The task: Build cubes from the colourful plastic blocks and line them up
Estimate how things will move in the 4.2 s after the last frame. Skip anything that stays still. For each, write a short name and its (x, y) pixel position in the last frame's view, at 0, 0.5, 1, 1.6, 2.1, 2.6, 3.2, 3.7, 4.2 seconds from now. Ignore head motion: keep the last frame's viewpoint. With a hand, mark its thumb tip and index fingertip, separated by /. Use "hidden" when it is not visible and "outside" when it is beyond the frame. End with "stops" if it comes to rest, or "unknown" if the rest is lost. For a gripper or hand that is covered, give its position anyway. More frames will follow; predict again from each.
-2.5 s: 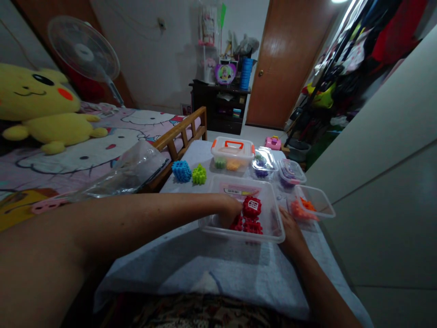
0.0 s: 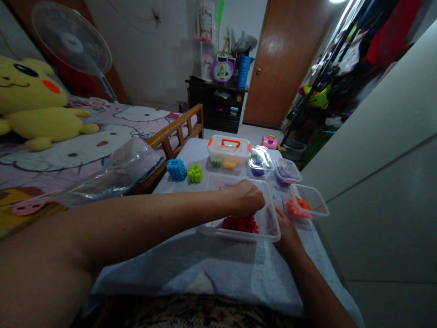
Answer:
red window block piece: (254, 214) (256, 229) (251, 227) stops
stack of lime green blocks: (195, 172) (195, 172) (195, 172) (195, 172) (195, 172) (195, 172) (194, 174) (222, 184) hidden
left hand: (253, 205)/(253, 207) (253, 225)/(252, 225) (241, 215)/(242, 216) (240, 221)/(246, 214) (194, 165)/(204, 153) (193, 181)/(202, 171) (192, 179)/(201, 172) (211, 189)/(228, 181) (226, 219)/(234, 212)

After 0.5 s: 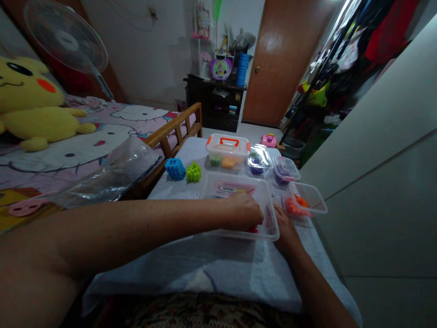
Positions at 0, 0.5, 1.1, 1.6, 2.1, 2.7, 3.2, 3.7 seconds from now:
stack of lime green blocks: (193, 170) (193, 170) (193, 170) (193, 170) (193, 170) (193, 173) (220, 183) hidden
left hand: (251, 223)/(251, 224) (239, 214)/(240, 215) (239, 219)/(245, 213) (192, 164)/(203, 152) (191, 181)/(201, 170) (190, 178)/(199, 171) (209, 188)/(226, 179) (225, 218)/(233, 211)

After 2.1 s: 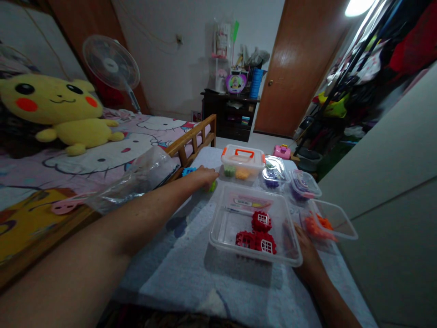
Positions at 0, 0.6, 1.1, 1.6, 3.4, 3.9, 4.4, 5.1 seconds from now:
stack of lime green blocks: (212, 185) (210, 185) (242, 200) hidden hidden (251, 223) stops
left hand: (206, 191)/(216, 181) (206, 189)/(214, 181) (227, 202)/(243, 193) (240, 233)/(247, 226) unknown

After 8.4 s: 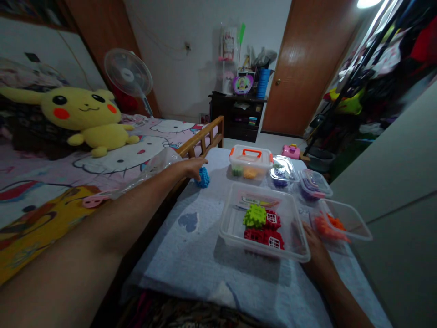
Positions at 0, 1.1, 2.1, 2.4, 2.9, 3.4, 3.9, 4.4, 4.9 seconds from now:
stack of blue blocks with window: (203, 173) (204, 174) (245, 225) (243, 232) (245, 234) (242, 233) (235, 230) stops
left hand: (198, 180)/(207, 164) (199, 181)/(205, 171) (236, 225)/(244, 218) (235, 231)/(240, 226) (232, 234)/(237, 233) (233, 230)/(238, 236) (220, 178)/(230, 176) (197, 188)/(207, 174) (200, 190)/(205, 181)

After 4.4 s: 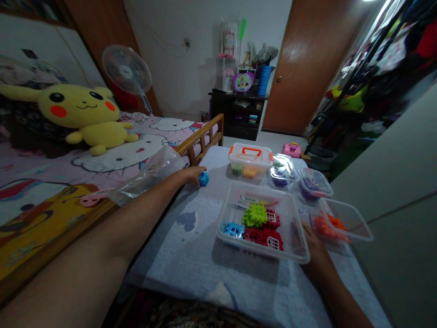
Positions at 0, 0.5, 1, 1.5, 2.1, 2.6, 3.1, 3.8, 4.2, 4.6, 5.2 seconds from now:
stack of blue blocks: (203, 179) (206, 180) (204, 180) (205, 180) (206, 174) (251, 210) (245, 214) (247, 218) (243, 219) (243, 218) (239, 216)
left hand: (196, 187)/(206, 173) (199, 188)/(204, 180) (197, 189)/(201, 180) (199, 188)/(203, 179) (202, 183)/(204, 175) (242, 222)/(251, 204) (236, 221)/(241, 207) (235, 224)/(243, 212) (239, 212)/(242, 210) (241, 213)/(244, 211) (241, 212)/(248, 215)

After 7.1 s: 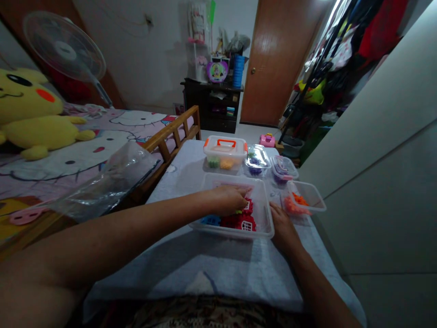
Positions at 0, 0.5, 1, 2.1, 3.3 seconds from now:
large clear plastic tub: (234, 206) (234, 206) (234, 206) (233, 206) (218, 199)
lime green block piece: (241, 206) (234, 204) (230, 200) stops
left hand: (239, 209)/(242, 212) (225, 202)/(253, 196) (224, 197)/(231, 200) (197, 189)/(206, 182) (189, 199)/(194, 186)
right hand: (268, 219)/(260, 205) (268, 219)/(260, 206) (268, 219)/(260, 206) (267, 219)/(259, 208) (255, 198)/(251, 194)

